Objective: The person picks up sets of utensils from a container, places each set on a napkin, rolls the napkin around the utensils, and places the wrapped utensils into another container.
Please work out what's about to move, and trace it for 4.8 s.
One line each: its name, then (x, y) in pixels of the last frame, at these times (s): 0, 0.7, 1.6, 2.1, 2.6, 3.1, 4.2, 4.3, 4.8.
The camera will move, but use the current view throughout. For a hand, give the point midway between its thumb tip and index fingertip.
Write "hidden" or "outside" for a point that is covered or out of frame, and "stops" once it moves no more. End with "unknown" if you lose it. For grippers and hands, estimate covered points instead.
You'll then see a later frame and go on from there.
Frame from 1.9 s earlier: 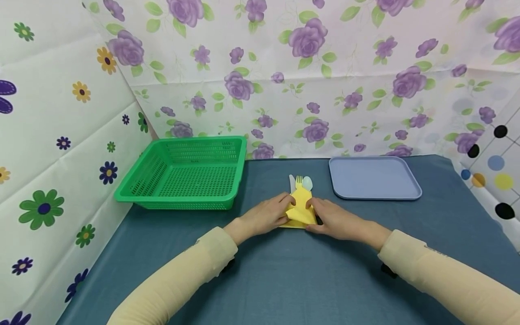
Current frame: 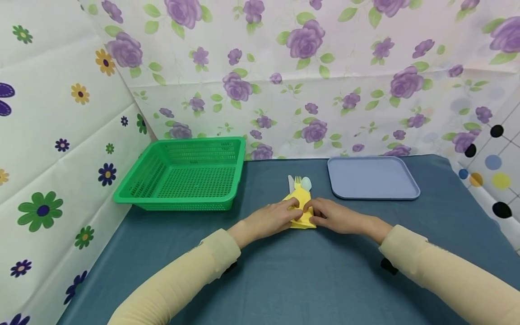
left hand: (292, 220) (290, 221) (290, 223) (288, 220) (282, 225) (280, 224) (290, 219) (289, 219) (290, 224)

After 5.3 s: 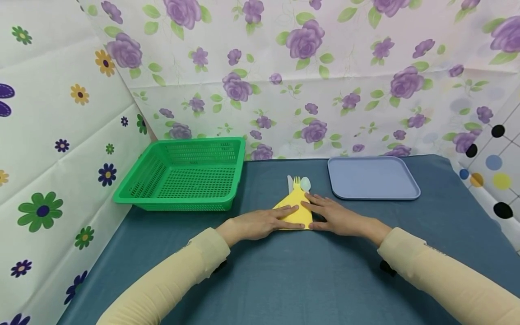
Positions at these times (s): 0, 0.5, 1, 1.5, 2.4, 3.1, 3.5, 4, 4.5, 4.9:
left hand: (289, 224) (291, 221) (292, 219) (291, 220) (292, 219) (291, 219) (290, 220) (285, 221) (272, 218) (266, 219)
right hand: (302, 213) (301, 210) (303, 211) (309, 231) (302, 209) (299, 212) (299, 213) unknown

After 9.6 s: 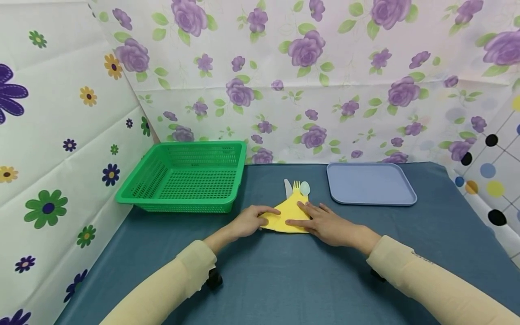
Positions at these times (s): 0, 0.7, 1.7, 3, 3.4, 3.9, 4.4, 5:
yellow napkin: (289, 215) (290, 215) (296, 214) (301, 215) stops
left hand: (270, 215) (273, 213) (284, 215) (300, 214) (297, 215) (296, 227) stops
right hand: (293, 225) (294, 225) (294, 223) (296, 212) (296, 213) (303, 209) (304, 206) (295, 205)

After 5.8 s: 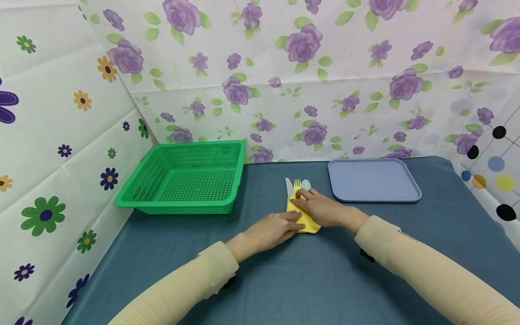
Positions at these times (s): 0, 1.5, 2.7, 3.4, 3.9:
right hand: (293, 205) (303, 201) (301, 203) (306, 215) (302, 218)

